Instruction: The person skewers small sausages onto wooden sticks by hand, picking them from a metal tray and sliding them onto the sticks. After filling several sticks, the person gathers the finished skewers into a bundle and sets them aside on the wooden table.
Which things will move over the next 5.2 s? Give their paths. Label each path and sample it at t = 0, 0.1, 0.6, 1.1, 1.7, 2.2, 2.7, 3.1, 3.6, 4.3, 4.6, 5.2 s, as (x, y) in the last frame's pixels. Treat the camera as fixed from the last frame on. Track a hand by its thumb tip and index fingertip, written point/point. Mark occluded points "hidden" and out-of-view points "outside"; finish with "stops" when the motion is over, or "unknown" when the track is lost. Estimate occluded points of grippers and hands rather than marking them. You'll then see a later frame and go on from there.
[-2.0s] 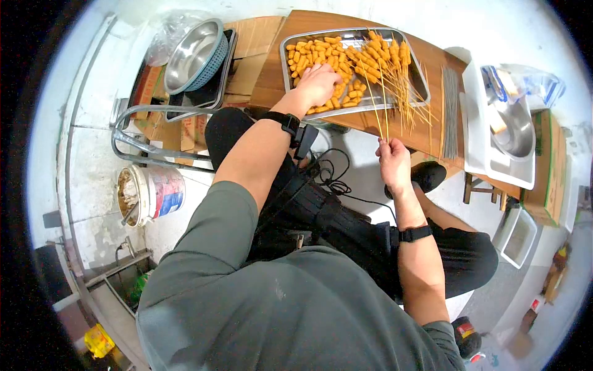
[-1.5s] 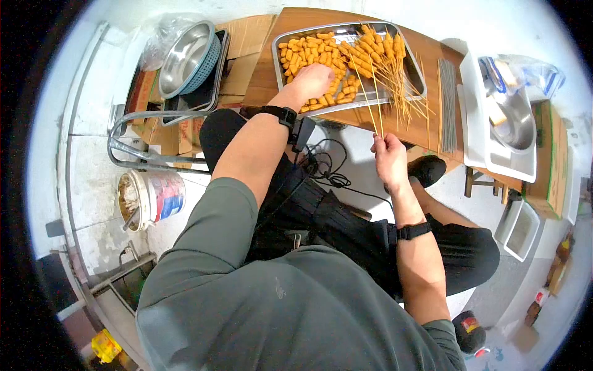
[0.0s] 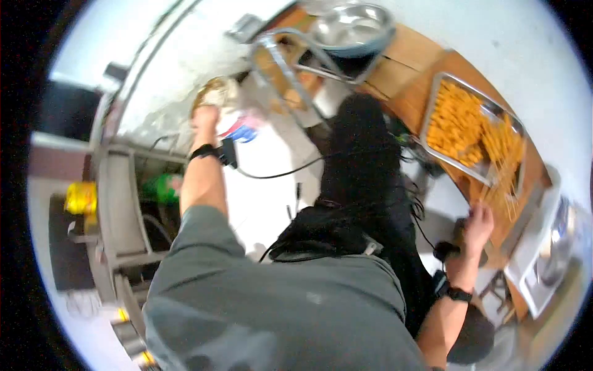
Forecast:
wooden skewer: hidden hidden (496, 182) (490, 184) (474, 172) (472, 171) (473, 173) (478, 171) (484, 176) (482, 172) (475, 168) (474, 167)
wooden skewer: hidden hidden (507, 182) (499, 188) (484, 176) (482, 176) (483, 176) (487, 176) (493, 182) (494, 179) (487, 175) (485, 175)
small orange sausage: hidden hidden hidden hidden (477, 127) (479, 124) (480, 132) (485, 146) (491, 158) (487, 156) (478, 153) (477, 153)
left hand: (208, 106)/(204, 106) (214, 79)/(203, 81) (467, 115)/(466, 108) (461, 146)/(463, 140) (478, 117)/(479, 118) (480, 114)/(481, 115) (482, 123)/(483, 125) (488, 139)/(489, 142) (476, 147)/(473, 142) (482, 129)/(484, 131) (479, 112)/(483, 116) (479, 112)/(483, 116)
right hand: (479, 200)/(474, 206) (479, 204)/(472, 209) (484, 209)/(477, 215) (478, 219)/(472, 220) (468, 212)/(462, 213) (466, 212)/(461, 212) (465, 211)/(460, 212) (468, 207)/(463, 208) (475, 207)/(468, 210) (473, 208)/(466, 209) (468, 209)/(462, 210) (468, 209)/(462, 209)

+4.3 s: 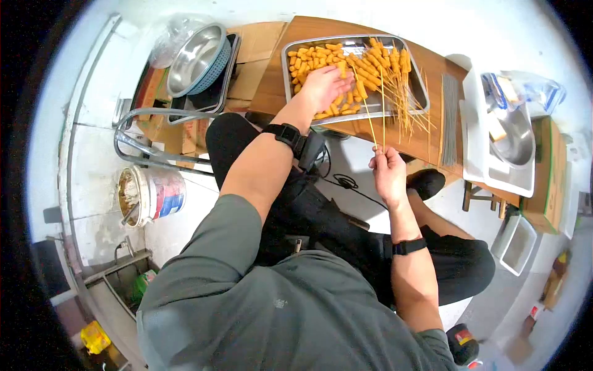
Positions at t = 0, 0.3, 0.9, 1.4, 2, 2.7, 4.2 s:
wooden skewer: (366, 109) (356, 111) (354, 110) (353, 109) (355, 109) (360, 109) (399, 100)
wooden skewer: (383, 108) (373, 108) (371, 110) (371, 110) (372, 110) (375, 107) (426, 91)
small orange sausage: (361, 91) (351, 95) (349, 96) (349, 96) (351, 96) (356, 97) hidden
small orange sausage: (342, 69) (333, 65) (334, 65) (333, 65) (338, 68) (352, 85) hidden
left hand: (342, 71)/(346, 71) (327, 58)/(334, 58) (328, 57)/(336, 58) (327, 58)/(336, 58) (334, 60)/(341, 60) (348, 73)/(356, 75) (356, 104)/(355, 103)
right hand: (378, 149)/(372, 153) (373, 153)/(369, 157) (373, 153)/(369, 156) (372, 151)/(369, 155) (373, 152)/(370, 155) (372, 146)/(369, 150) (421, 134)/(416, 137)

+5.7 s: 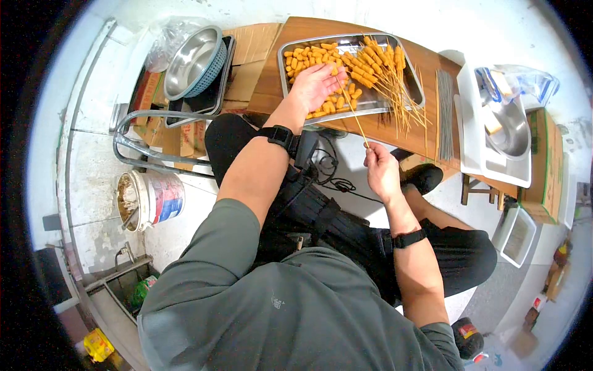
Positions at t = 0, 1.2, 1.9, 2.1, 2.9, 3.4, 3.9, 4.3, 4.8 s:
wooden skewer: (353, 109) (379, 105) (378, 106) (372, 106) (354, 108) (355, 108) (356, 107) (362, 106) (379, 95)
small orange sausage: (335, 70) (377, 92) (376, 94) (370, 95) (352, 102) (353, 102) (354, 101) (359, 96) (376, 88)
small orange sausage: hidden hidden hidden hidden (335, 69) (336, 68) (341, 72) (355, 83) (371, 74)
left hand: (330, 63)/(335, 62) (354, 89)/(350, 84) (352, 99)/(346, 95) (346, 76)/(347, 75) (330, 61)/(338, 61) (331, 60)/(338, 61) (339, 65)/(344, 65) (351, 76)/(358, 77) (355, 85)/(352, 84)
right hand: (370, 148)/(366, 144) (383, 137)/(380, 135) (384, 138)/(382, 137) (381, 139)/(379, 138) (370, 145)/(367, 141) (371, 145)/(368, 139) (370, 143)/(368, 142) (373, 139)/(370, 136) (392, 127)/(388, 120)

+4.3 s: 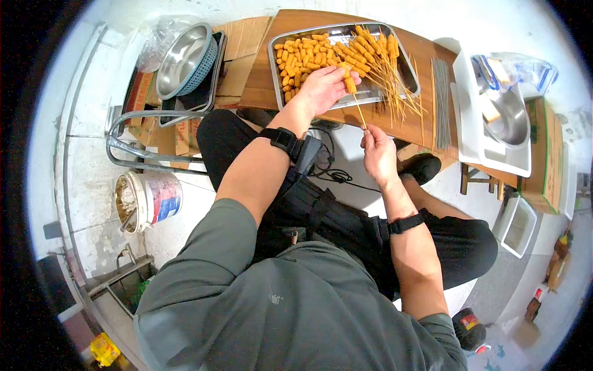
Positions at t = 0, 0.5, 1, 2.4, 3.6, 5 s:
wooden skewer: (355, 96) (371, 84) hidden hidden hidden hidden
bunch of wooden skewers: (433, 102) (433, 102) hidden (423, 85) (463, 89) (357, 99)
small orange sausage: (351, 86) (368, 77) hidden hidden hidden hidden
small orange sausage: (347, 72) (362, 62) hidden hidden hidden hidden
left hand: (342, 65)/(350, 67) (346, 74)/(344, 74) (327, 93)/(327, 86) (331, 94)/(327, 84) (317, 64)/(314, 57) (321, 55)/(322, 56)
right hand: (367, 129)/(364, 126) (385, 117)/(382, 109) (408, 66)/(405, 62) (426, 114)/(425, 114) (457, 105)/(454, 109) (361, 138)/(362, 143)

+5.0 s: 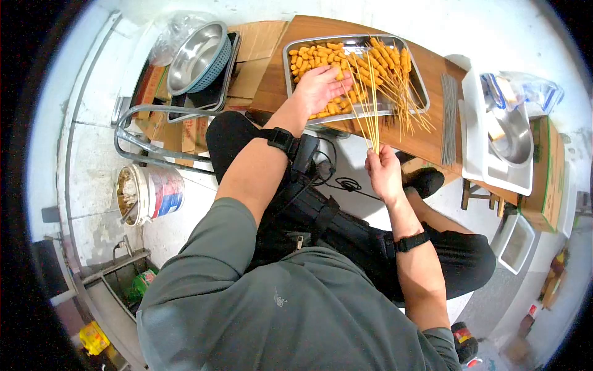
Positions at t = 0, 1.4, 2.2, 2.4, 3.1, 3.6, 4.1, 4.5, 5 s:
bunch of wooden skewers: (368, 111) (378, 105) (368, 106) (369, 106) (370, 107) (373, 104) (377, 101) (424, 52) (416, 47)
small orange sausage: (339, 74) (364, 101) (355, 106) (356, 108) (357, 109) (362, 103) (366, 110) (409, 60) hidden
small orange sausage: hidden hidden (340, 77) (339, 75) (343, 76) (356, 86) (362, 96) (403, 45) hidden
left hand: (336, 65)/(338, 66) (362, 95)/(366, 98) (336, 68)/(340, 69) (336, 67)/(339, 68) (341, 68)/(342, 68) (357, 84)/(362, 83) (362, 91)/(366, 94) (334, 104)/(331, 93) (324, 102)/(322, 96)
right hand: (370, 150)/(370, 155) (374, 139)/(374, 145) (369, 143)/(369, 149) (370, 144)/(370, 149) (371, 145)/(371, 151) (372, 141)/(373, 147) (376, 136)/(374, 144) (424, 90)/(423, 95) (425, 72)/(427, 76)

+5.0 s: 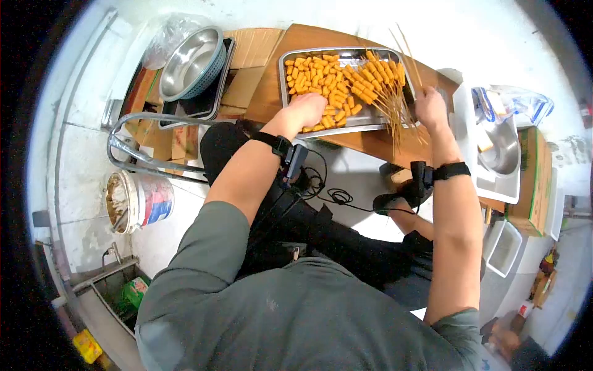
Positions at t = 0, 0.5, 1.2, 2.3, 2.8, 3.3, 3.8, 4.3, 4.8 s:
bunch of wooden skewers: (412, 63) (362, 119) (355, 127) (358, 128) (364, 122) (370, 122) (369, 122) (354, 126) (354, 125)
small orange sausage: hidden (326, 88) (320, 80) (331, 87) (351, 106) (356, 107) (353, 110) (338, 114) (338, 114)
left hand: (320, 115)/(318, 109) (324, 79)/(330, 79) (317, 72)/(321, 73) (329, 81)/(333, 81) (349, 100)/(353, 102) (329, 121)/(330, 115) (333, 97)/(325, 100) (317, 73)/(322, 74) (320, 74)/(324, 74)
right hand: (419, 88)/(421, 91) (365, 159)/(362, 166) (360, 168)/(358, 172) (360, 167)/(358, 173) (361, 158)/(358, 165) (369, 158)/(366, 164) (368, 160)/(365, 161) (360, 165)/(357, 170) (360, 165)/(358, 171)

